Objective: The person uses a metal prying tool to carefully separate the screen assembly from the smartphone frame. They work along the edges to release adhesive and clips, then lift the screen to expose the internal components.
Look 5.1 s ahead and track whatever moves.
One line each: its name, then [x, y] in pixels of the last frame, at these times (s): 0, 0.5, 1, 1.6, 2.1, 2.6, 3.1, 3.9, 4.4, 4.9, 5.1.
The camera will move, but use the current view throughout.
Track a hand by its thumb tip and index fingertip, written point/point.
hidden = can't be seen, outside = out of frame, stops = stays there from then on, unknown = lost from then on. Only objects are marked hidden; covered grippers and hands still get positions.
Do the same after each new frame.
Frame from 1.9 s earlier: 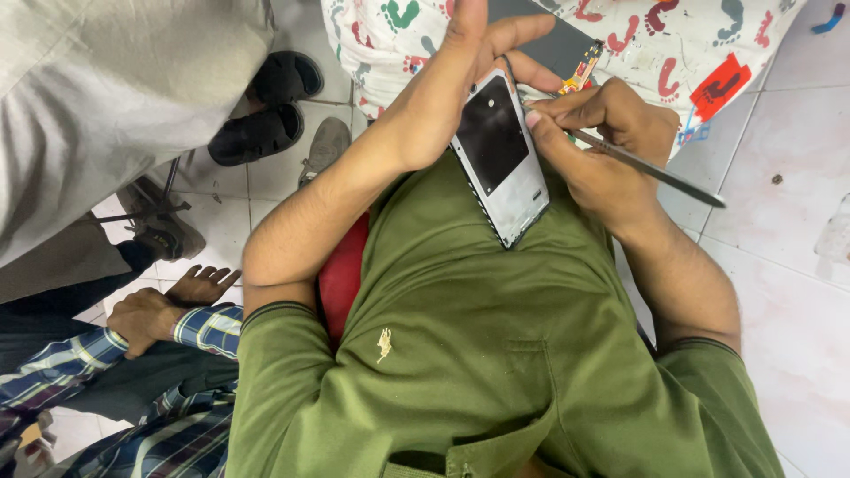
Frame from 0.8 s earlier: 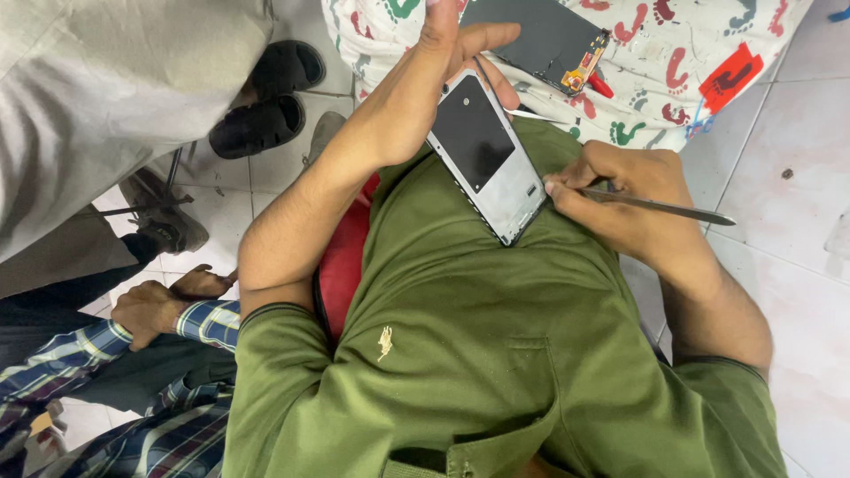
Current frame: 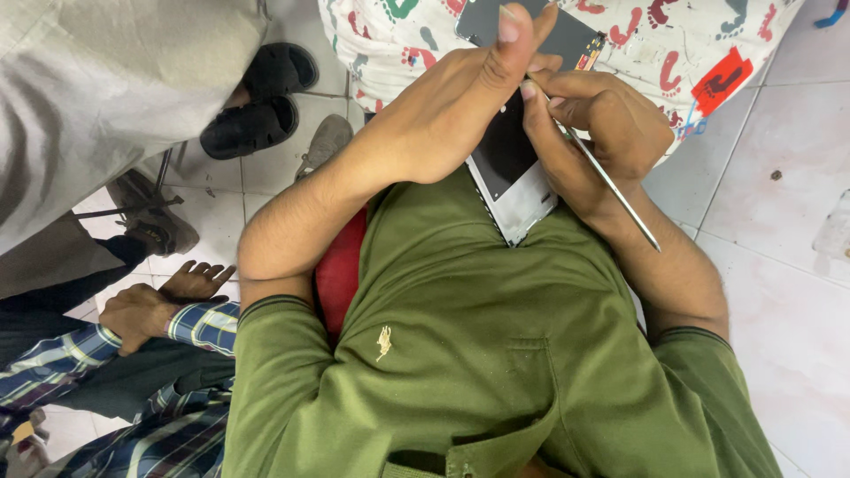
smartphone frame with silver plate and black patch: [511, 162] [511, 166] [516, 167] [512, 165] [521, 167] [519, 171] [508, 161] [516, 159] [517, 149] stops
metal scalpel-like prying tool: [592, 162] [600, 173] [609, 191] [587, 194] [607, 208] [610, 185] [595, 193] [608, 173] [632, 197] stops
left hand: [496, 34]/[541, 4] [495, 50]/[536, 5] [498, 59]/outside [495, 57]/outside [515, 58]/outside [521, 67]/outside [500, 58]/outside [509, 45]/outside [472, 42]/outside [475, 30]/outside [466, 29]/outside
right hand: [529, 88]/[566, 111] [544, 102]/[569, 116] [534, 99]/[567, 134] [538, 108]/[572, 148] [551, 113]/[586, 153] [545, 102]/[586, 139] [537, 111]/[567, 140] [546, 104]/[580, 124] [552, 129]/[585, 147] [555, 123]/[595, 143] [561, 127]/[603, 149]

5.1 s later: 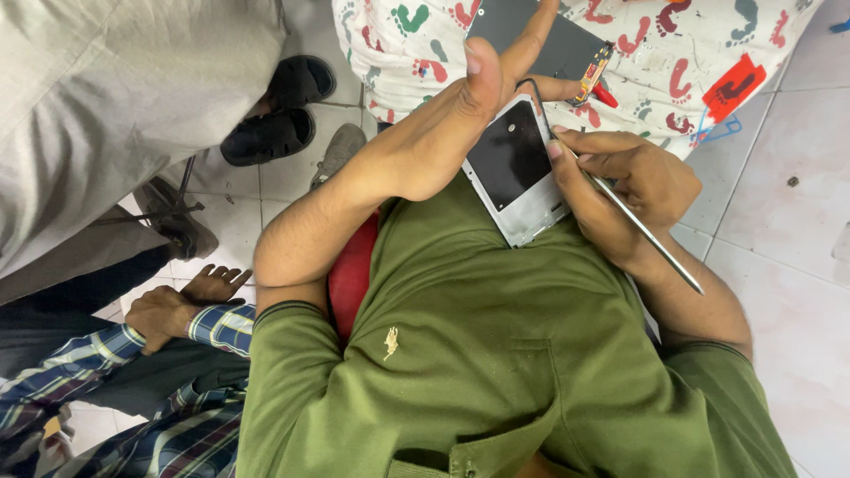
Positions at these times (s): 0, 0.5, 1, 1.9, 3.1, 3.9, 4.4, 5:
smartphone frame with silver plate and black patch: [515, 166] [490, 135] [552, 155] [555, 98] [560, 104] [529, 91] [535, 91] [524, 100]
metal scalpel-like prying tool: [627, 212] [657, 165] [732, 92] [559, 267] [593, 220] [575, 204] [600, 170] [670, 62]
left hand: [464, 64]/[535, 3] outside/[511, 19] [486, 35]/[605, 111] [471, 45]/[580, 40] [480, 77]/[547, 71] [469, 46]/[562, 66] [475, 59]/[540, 54] [475, 52]/[539, 68]
right hand: [561, 146]/[601, 168] [571, 170]/[605, 157] [595, 94]/[648, 88] [493, 219]/[497, 198] [505, 189]/[521, 177] [475, 191]/[487, 182] [501, 138]/[526, 138] [566, 64]/[570, 66]

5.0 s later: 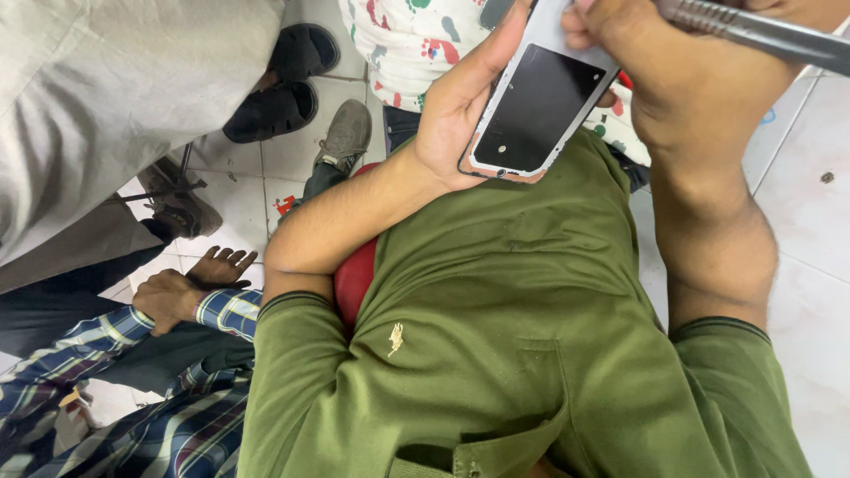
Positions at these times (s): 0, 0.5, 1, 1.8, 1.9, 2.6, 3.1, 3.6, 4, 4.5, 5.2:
smartphone frame with silver plate and black patch: [555, 69] [561, 75] [548, 48] [572, 94] [574, 91] [575, 88] [580, 99] [572, 106] [578, 129] [574, 125] [566, 125]
metal scalpel-like prying tool: [737, 27] [756, 24] [601, 143] [588, 152] [589, 153] [592, 167] [787, 49] [741, 113] [728, 149] [719, 135] [682, 159]
left hand: [503, 12]/[576, 32] [512, 19]/outside [520, 5]/[559, 12] [564, 74]/[609, 54] [559, 73]/[607, 55] [555, 53]/[603, 30] [561, 63]/[608, 20] [539, 56]/[584, 53] [535, 76]/[596, 61] [531, 78]/[600, 55] [532, 62]/[604, 48]
right hand: [609, 27]/[614, 30] [613, 30]/[636, 27] [486, 158]/[491, 148] [499, 169]/[501, 162] [486, 165]/[499, 157] [495, 164]/[510, 158] [677, 17]/[683, 20] [625, 76]/[658, 68] [612, 75]/[650, 85] [598, 70]/[630, 75] [594, 96]/[609, 77]

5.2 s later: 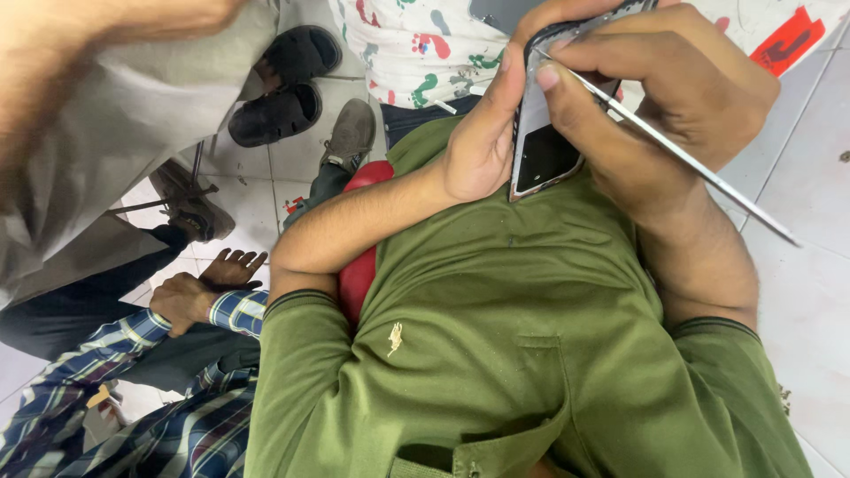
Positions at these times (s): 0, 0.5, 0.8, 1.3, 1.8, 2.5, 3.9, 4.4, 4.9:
smartphone frame with silver plate and black patch: [545, 113] [535, 105] [526, 64] [348, 2] [300, 15] [351, 12] [285, 29] [485, 86] [513, 100]
metal scalpel-like prying tool: [664, 143] [619, 133] [607, 158] [744, 99] outside [608, 103] [824, 97] [643, 172] [594, 240]
black phone screen panel: [497, 11] [497, 11] [497, 11] [497, 11] [497, 11] [497, 11] [669, 105] [541, 136] [455, 153]
left hand: [502, 49]/[581, 28] [495, 60]/[528, 24] [468, 35]/[518, 11] [205, 3]/outside [198, 4]/outside outside [210, 31]/outside outside outside
right hand: [568, 82]/[581, 61] [535, 63]/[554, 53] [512, 95]/[521, 84] [718, 35]/outside outside [528, 69]/[525, 35] [791, 110]/[615, 63] [553, 151]/[639, 140] [527, 196]/[536, 184]

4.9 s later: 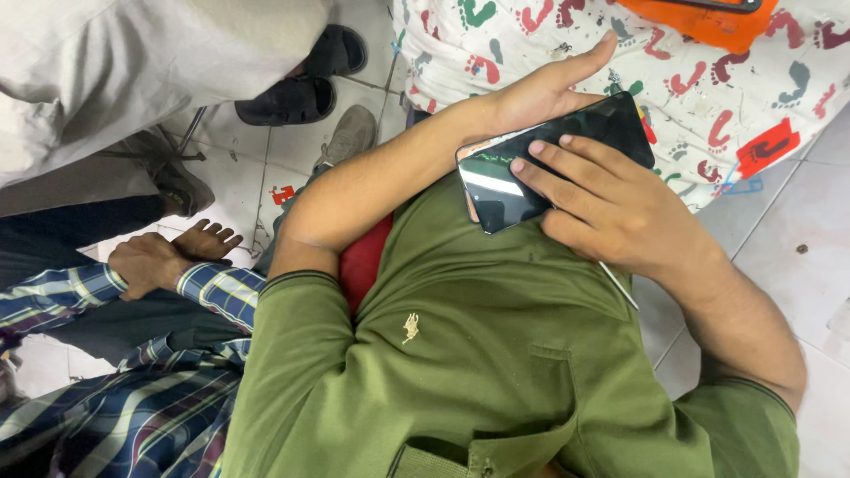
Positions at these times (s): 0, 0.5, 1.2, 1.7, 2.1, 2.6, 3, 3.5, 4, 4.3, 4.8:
smartphone frame with silver plate and black patch: [538, 149] [550, 165] [636, 161] [630, 167] [620, 154] outside outside outside outside outside outside
metal scalpel-like prying tool: [611, 274] [625, 209] [636, 253] [619, 260] [606, 261] [525, 172] [414, 98] [368, 77] [375, 73] [375, 76] [427, 81]
black phone screen panel: [555, 162] [549, 163] [641, 160] [635, 166] [625, 153] outside outside outside outside outside outside
left hand: [605, 37]/[643, 70] [557, 11]/[571, 121] [582, 181]/[625, 93] [578, 163]/[633, 90] [565, 140]/[629, 80] outside outside outside outside outside outside
right hand: [555, 226]/[569, 217] [551, 219]/[586, 185] [566, 209]/[641, 206] [558, 218]/[626, 226] [563, 201]/[623, 211] [474, 85]/[539, 82] [333, 1]/outside outside outside outside outside

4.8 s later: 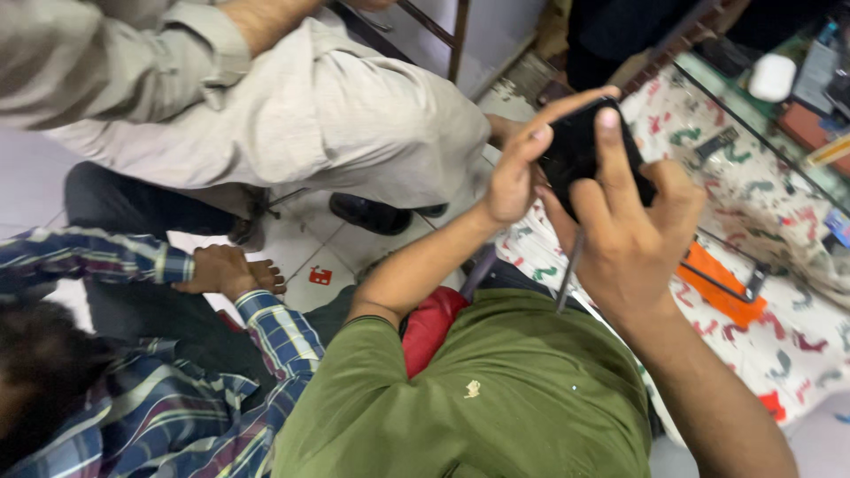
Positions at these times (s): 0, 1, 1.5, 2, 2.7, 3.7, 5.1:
smartphone frame with silver plate and black patch: [587, 154] [616, 275] [625, 302] [629, 351] [611, 360] [606, 372] [620, 388]
metal scalpel-like prying tool: [574, 258] [692, 364] [793, 393] [739, 448] [703, 435] [735, 462] outside
black phone screen panel: [588, 154] [678, 321] [709, 328] stops
left hand: [539, 132]/[594, 103] [600, 175]/[689, 229] [605, 199]/[696, 254] [617, 257]/[683, 323] [617, 282]/[667, 325] [617, 300]/[656, 357] [632, 312]/[654, 397]
right hand: [547, 186]/[587, 196] [659, 319]/[692, 324] [763, 318]/[780, 309] [674, 383]/[695, 364] [659, 350]/[665, 333] [676, 362]/[683, 334] [698, 373]/[696, 341]

